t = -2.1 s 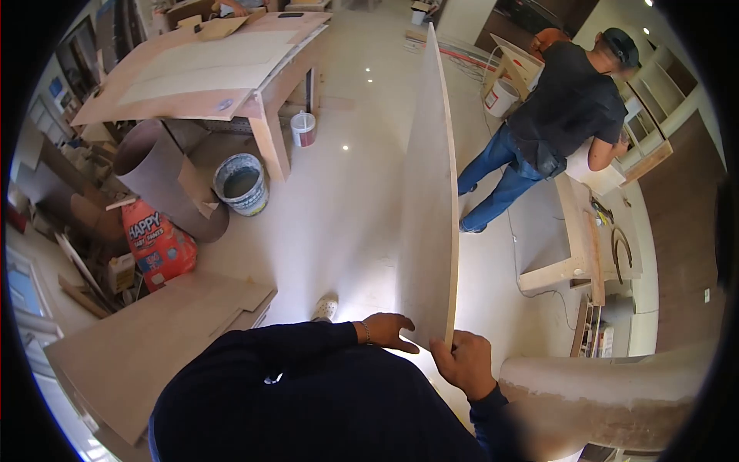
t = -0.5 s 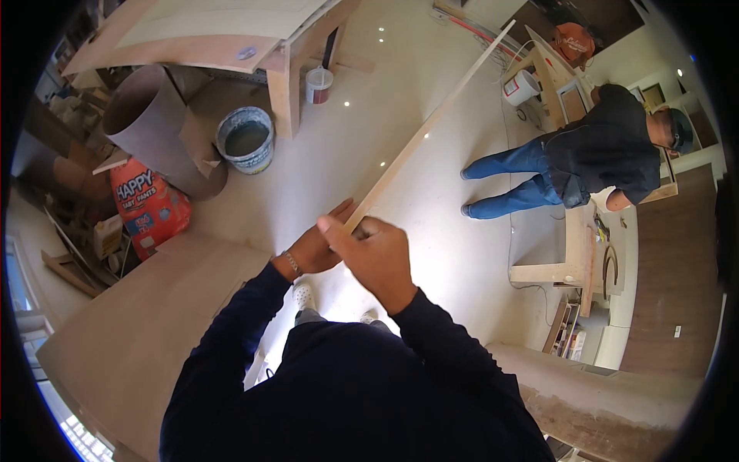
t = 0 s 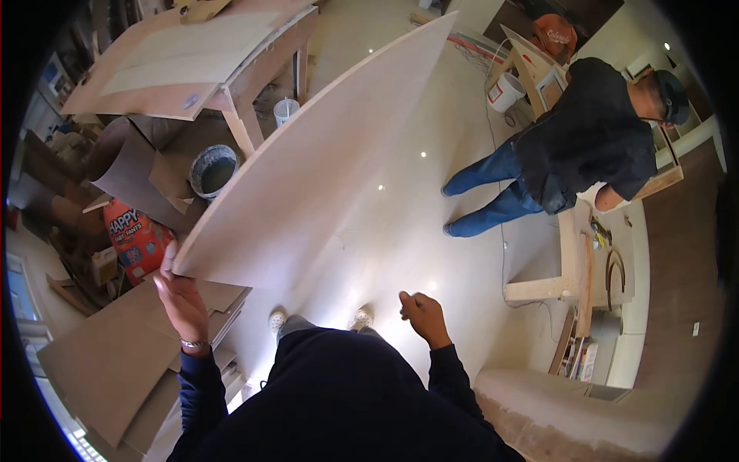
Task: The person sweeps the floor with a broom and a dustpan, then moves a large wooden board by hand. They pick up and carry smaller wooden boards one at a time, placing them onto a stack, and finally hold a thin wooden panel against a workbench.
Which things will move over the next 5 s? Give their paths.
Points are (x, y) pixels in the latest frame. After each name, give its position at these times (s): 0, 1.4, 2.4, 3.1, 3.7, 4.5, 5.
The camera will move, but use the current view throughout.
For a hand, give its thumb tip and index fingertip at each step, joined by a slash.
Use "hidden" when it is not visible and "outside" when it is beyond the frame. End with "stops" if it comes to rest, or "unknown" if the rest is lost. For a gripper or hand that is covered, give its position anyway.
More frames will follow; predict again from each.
large plywood board: (318, 185) (364, 127) (355, 53) (334, 63) (291, 84) (248, 144) (283, 138)
left hand: (158, 280)/(173, 244) (163, 276)/(154, 271) (253, 384)/(239, 379) (287, 353)/(280, 343) (170, 322)/(175, 312) (132, 284)/(126, 283) (133, 266)/(129, 270)
right hand: (402, 296)/(407, 310) (456, 83)/(454, 89) outside outside outside (303, 133)/(292, 119) (348, 212)/(339, 186)

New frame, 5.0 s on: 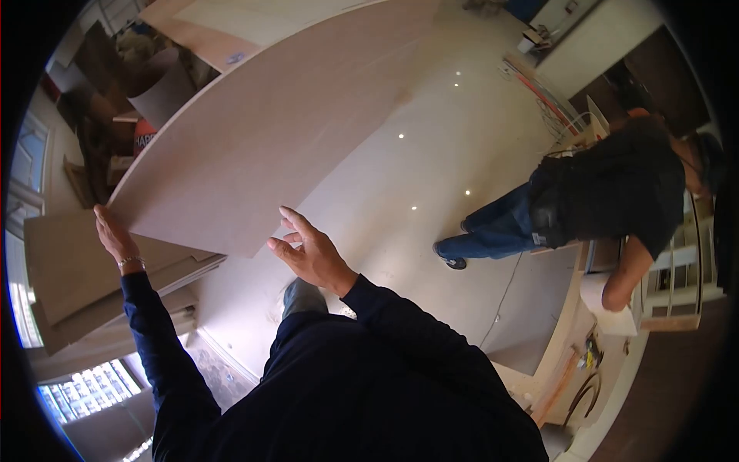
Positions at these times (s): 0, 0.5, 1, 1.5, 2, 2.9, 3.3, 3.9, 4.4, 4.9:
large plywood board: (277, 133) (190, 167) (191, 166) (340, 240) (278, 275) (292, 276) (347, 271) (412, 256) (424, 214) (412, 199)
left hand: (97, 209)/(101, 207) (102, 235)/(113, 228) (129, 284)/(133, 268) (193, 357)/(192, 342) (216, 370)/(208, 350) (282, 363)/(271, 336) (300, 370)/(293, 346) (364, 364)/(355, 339) (349, 331)/(342, 325) (344, 351)/(334, 333)
right hand: (271, 245)/(287, 210) (163, 236)/(201, 201) (133, 273)/(169, 236) (196, 345)/(224, 320) (221, 340)/(243, 316) (278, 334)/(292, 313) (302, 341)/(320, 317) (375, 344)/(384, 324) (379, 336)/(389, 313) (454, 284)/(466, 274)

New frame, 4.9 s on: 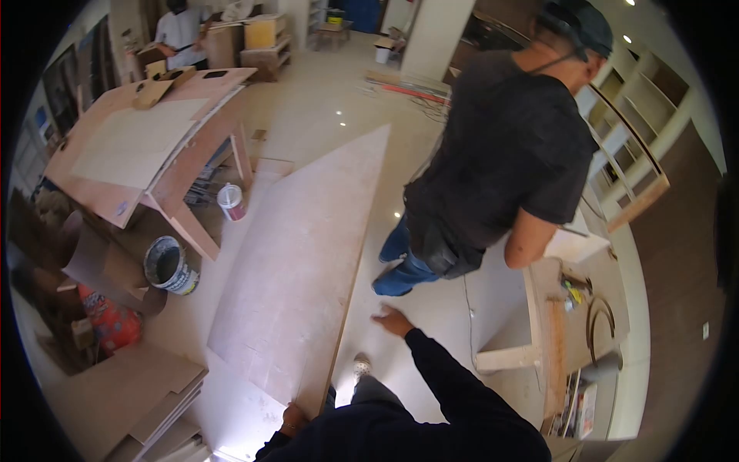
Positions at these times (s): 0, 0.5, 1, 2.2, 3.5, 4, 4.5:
large plywood board: (300, 266) (296, 271) (289, 286) (288, 288) (304, 329) (317, 313) (316, 325)
left hand: (310, 421)/(295, 408) (278, 404)/(289, 408) (277, 406)/(291, 404) (286, 410)/(295, 409) (347, 434)/(352, 435) (375, 429)/(371, 429) (380, 439)/(372, 440)
right hand: (371, 321)/(381, 305) (413, 187)/(416, 180) (434, 191)/(441, 187) (364, 293)/(372, 294) (377, 343)/(378, 343) (380, 340)/(382, 339) (376, 345)/(377, 345)

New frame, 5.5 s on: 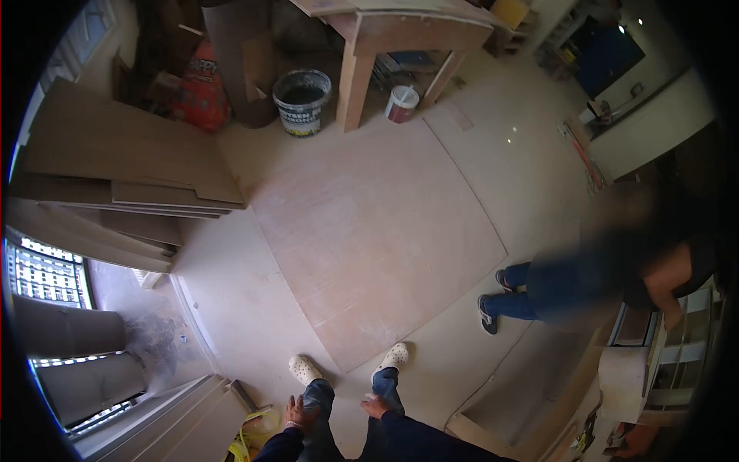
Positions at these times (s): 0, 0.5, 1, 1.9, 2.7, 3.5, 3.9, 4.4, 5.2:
left hand: (316, 407)/(299, 395) (207, 385)/(201, 381) (225, 359)/(231, 353) (289, 116)/(292, 142) (418, 64)/(419, 72) (533, 110)/(532, 115) (531, 117)/(528, 124) (521, 103)/(519, 110) (516, 101)/(515, 109)
right hand: (360, 399)/(367, 394) (413, 375)/(418, 372) (313, 303)/(322, 316) (413, 173)/(413, 190) (452, 149)/(447, 161) (416, 109)/(404, 109) (433, 87)/(428, 91) (428, 105)/(419, 108) (421, 109)/(414, 112)

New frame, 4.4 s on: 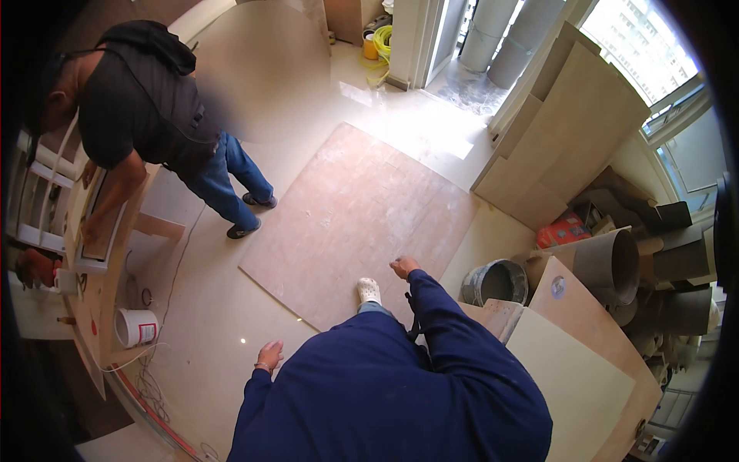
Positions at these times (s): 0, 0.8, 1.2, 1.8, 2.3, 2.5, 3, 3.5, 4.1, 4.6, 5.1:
left hand: (283, 342)/(281, 343) (292, 329)/(289, 329) (301, 311)/(299, 313) (325, 234)/(321, 240) (348, 134)/(341, 142) (379, 107)/(372, 115) (414, 81)/(411, 84) (451, 67)/(443, 71) (463, 50)/(457, 54) (472, 54)/(467, 57) (490, 63)/(484, 67)
right hand: (391, 264)/(396, 265) (394, 259)/(398, 262) (412, 273)/(415, 274) (429, 248)/(431, 250) (455, 186)/(455, 192) (453, 183)/(453, 190) (498, 135)/(498, 142) (501, 121)/(500, 128) (517, 76)/(516, 83) (511, 75)/(512, 84) (483, 117)/(478, 125)

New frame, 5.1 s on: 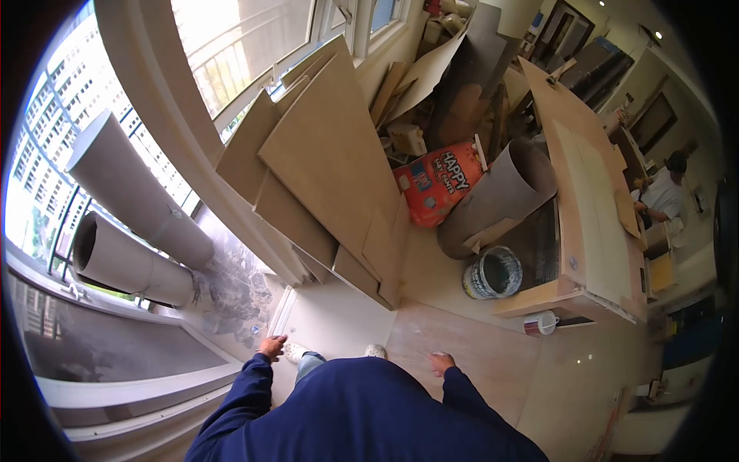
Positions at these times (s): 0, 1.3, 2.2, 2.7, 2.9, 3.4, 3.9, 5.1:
small notched wooden board: (383, 248) (383, 248) (379, 258) (375, 265) (373, 266) (382, 267) (393, 265) (435, 314)
left hand: (286, 335)/(286, 338) (312, 110)/(292, 108) (382, 234)/(374, 235) (376, 242)/(369, 246) (367, 245)/(360, 247) (412, 247)/(405, 253) (426, 251)/(424, 247) (489, 310)/(485, 309)
right hand: (428, 355)/(430, 356) (454, 336)/(452, 340) (502, 342)/(499, 348) (519, 311)/(516, 316) (505, 344)/(508, 336) (507, 352)/(502, 359) (491, 387)/(485, 393) (494, 348)/(499, 338)

